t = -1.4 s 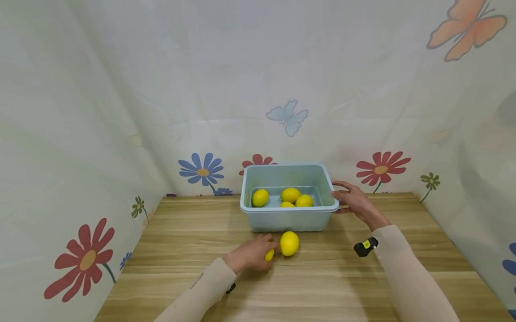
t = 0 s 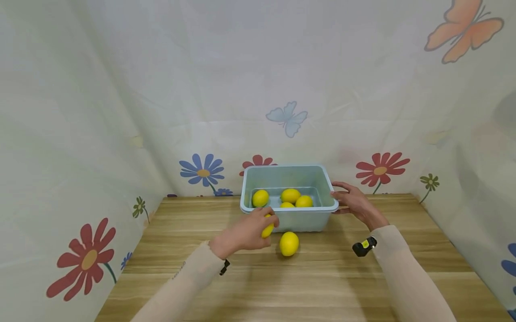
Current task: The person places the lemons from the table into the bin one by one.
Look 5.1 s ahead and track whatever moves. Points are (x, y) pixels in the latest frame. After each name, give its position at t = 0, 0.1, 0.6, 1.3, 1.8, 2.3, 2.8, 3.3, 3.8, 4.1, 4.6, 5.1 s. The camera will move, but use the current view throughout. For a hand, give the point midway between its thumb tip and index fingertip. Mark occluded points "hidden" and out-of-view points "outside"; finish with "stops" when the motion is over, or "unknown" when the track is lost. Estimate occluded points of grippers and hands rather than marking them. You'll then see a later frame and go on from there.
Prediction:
yellow lemon: (266, 227) (265, 223) (262, 204) (264, 185) (271, 178) (273, 174) (267, 178) (276, 201) stops
left hand: (268, 232) (268, 228) (265, 209) (267, 189) (272, 183) (274, 179) (272, 181) (274, 182) (278, 176) (280, 174) (278, 182) (281, 194)

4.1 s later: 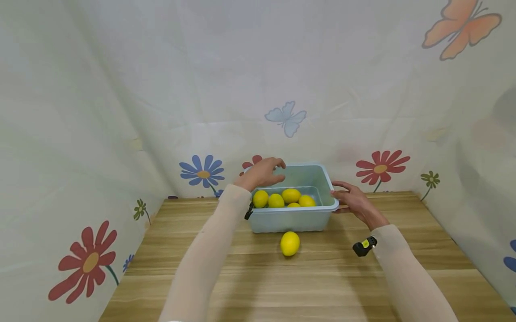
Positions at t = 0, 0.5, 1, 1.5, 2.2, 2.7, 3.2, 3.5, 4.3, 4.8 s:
yellow lemon: (290, 243) (290, 243) (290, 243) (290, 243) (290, 243) (291, 244) (291, 245) (291, 248) (289, 249) (284, 233)
left hand: (280, 174) (277, 182) (280, 194) (283, 212) (290, 243) (292, 243) (293, 244) (293, 249) (290, 253) (285, 237)

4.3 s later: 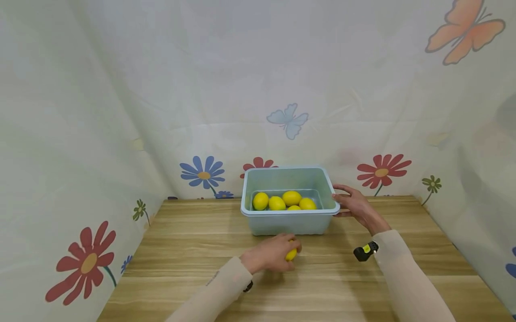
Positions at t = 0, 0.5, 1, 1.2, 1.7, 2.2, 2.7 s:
yellow lemon: (289, 252) (285, 236) (274, 208) (272, 198) (267, 184) (267, 174) (264, 177)
left hand: (290, 256) (286, 240) (276, 211) (274, 201) (269, 186) (270, 178) (269, 178)

